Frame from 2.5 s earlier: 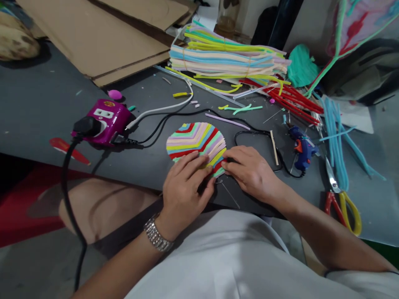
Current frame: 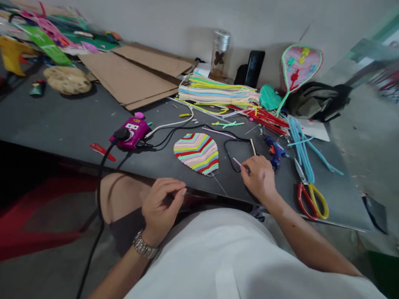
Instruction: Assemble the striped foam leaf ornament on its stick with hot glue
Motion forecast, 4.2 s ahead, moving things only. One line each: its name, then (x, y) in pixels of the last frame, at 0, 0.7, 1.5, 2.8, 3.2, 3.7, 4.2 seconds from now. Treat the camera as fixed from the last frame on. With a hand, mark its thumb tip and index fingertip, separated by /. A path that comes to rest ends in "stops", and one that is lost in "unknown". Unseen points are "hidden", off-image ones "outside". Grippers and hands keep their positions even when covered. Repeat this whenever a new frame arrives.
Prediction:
short pale pink pipe cleaner piece: (239, 164) (213, 189) (208, 197) (217, 200) (216, 202) (212, 202) (210, 188)
left hand: (183, 188)/(184, 188) (217, 189)/(212, 189) (211, 197)/(209, 200) (222, 203)/(219, 204) (222, 205)/(217, 208) (220, 205)/(217, 207) (216, 193)/(214, 193)
right hand: (244, 166)/(244, 170) (217, 192)/(221, 196) (217, 200)/(219, 199) (221, 196)/(224, 196) (217, 197)/(222, 197) (215, 199)/(219, 197) (215, 196)/(218, 197)

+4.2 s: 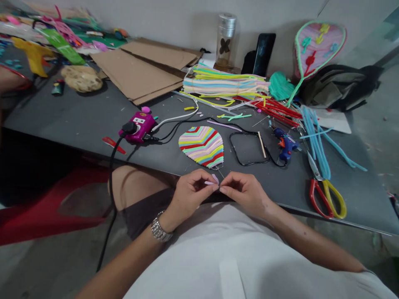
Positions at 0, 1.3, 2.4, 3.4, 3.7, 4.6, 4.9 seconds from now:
striped leaf ornament on wire stick: (202, 147) (214, 150) (201, 151) (204, 146) (203, 149) (207, 152) (207, 155)
short pale pink pipe cleaner piece: (213, 181) (218, 190) (222, 183) (208, 176) (208, 176) (210, 171) (212, 170)
left hand: (219, 186)/(217, 186) (207, 172)/(204, 166) (216, 189)/(213, 184) (214, 183)/(210, 181) (214, 182)/(210, 181) (212, 175)/(210, 184) (199, 178)/(200, 185)
right hand: (218, 189)/(221, 190) (220, 193)/(223, 195) (221, 185)/(225, 186) (213, 176)/(215, 180) (212, 175)/(215, 179) (214, 172)/(213, 178) (216, 170)/(214, 175)

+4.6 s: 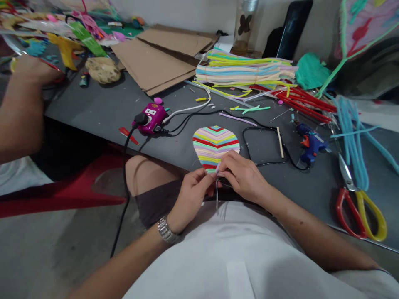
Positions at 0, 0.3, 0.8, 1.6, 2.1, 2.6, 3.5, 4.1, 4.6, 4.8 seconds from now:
blue hot glue gun: (311, 144) (311, 144) (311, 144) (311, 144) (311, 144) (311, 144) (311, 144) (310, 144) (394, 139) (362, 149)
left hand: (220, 173)/(217, 182) (206, 175)/(206, 182) (211, 170)/(218, 167) (208, 170)/(204, 173) (208, 171)/(204, 174) (206, 169)/(211, 171) (208, 177)/(214, 176) (213, 172)/(214, 175) (213, 171)/(211, 174) (211, 167)/(211, 171)
right hand: (222, 170)/(220, 176) (225, 168)/(222, 173) (223, 172)/(218, 178) (223, 172)/(220, 179) (224, 173)/(221, 178) (223, 174)/(220, 178) (223, 172)/(219, 177) (314, 149)/(317, 163) (343, 145)/(344, 148) (321, 165)/(316, 155)

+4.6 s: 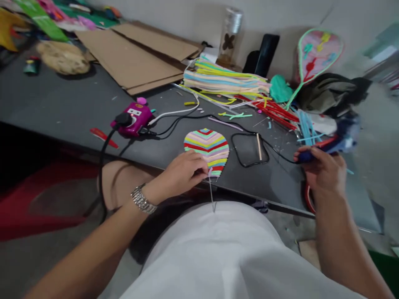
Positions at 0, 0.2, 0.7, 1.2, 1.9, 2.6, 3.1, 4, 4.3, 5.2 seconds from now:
short pale pink pipe cleaner piece: (209, 171) (208, 167) (206, 162) stops
blue hot glue gun: (337, 141) (320, 148) (243, 175) (240, 176) (240, 179) (240, 178) (240, 178) (240, 179) (244, 178) (293, 165)
left hand: (206, 173)/(205, 176) (205, 169)/(205, 173) (205, 166)/(206, 168) stops
right hand: (308, 146)/(309, 148) (297, 161)/(292, 154) (236, 188)/(235, 186) (234, 189)/(239, 189) (235, 193)/(238, 191) (235, 193)/(239, 192) (235, 191)/(239, 193) (235, 192)/(240, 193) (239, 192)/(242, 192) (306, 179)/(309, 176)

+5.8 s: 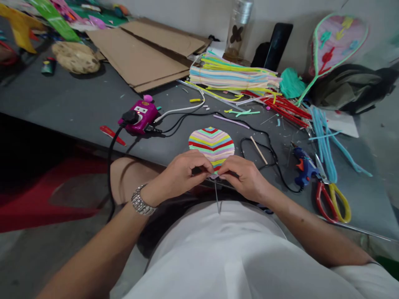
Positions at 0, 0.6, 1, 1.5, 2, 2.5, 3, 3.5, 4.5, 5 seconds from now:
left hand: (209, 171)/(211, 176) (205, 172)/(212, 178) (203, 173)/(211, 177) (201, 176)/(210, 179) (203, 177)/(211, 178) (204, 178)/(209, 180) stops
right hand: (221, 173)/(219, 178) (223, 172)/(220, 177) (223, 174)/(218, 181) (222, 176)/(218, 184) (223, 177)/(218, 184) (220, 181)/(217, 185) stops

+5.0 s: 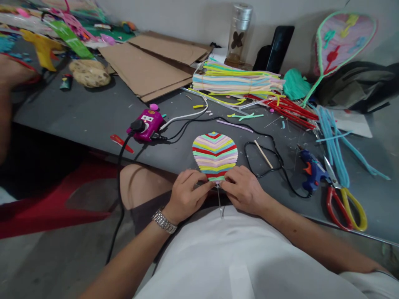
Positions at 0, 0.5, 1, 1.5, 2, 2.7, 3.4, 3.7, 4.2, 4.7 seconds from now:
right hand: (226, 185)/(224, 190) (224, 184)/(224, 191) (224, 183)/(224, 189) (223, 183)/(224, 190) (224, 184)/(226, 191) (225, 184)/(224, 190) (225, 183)/(224, 189) (227, 182)/(224, 188) (229, 180)/(221, 171) (232, 180)/(221, 171)

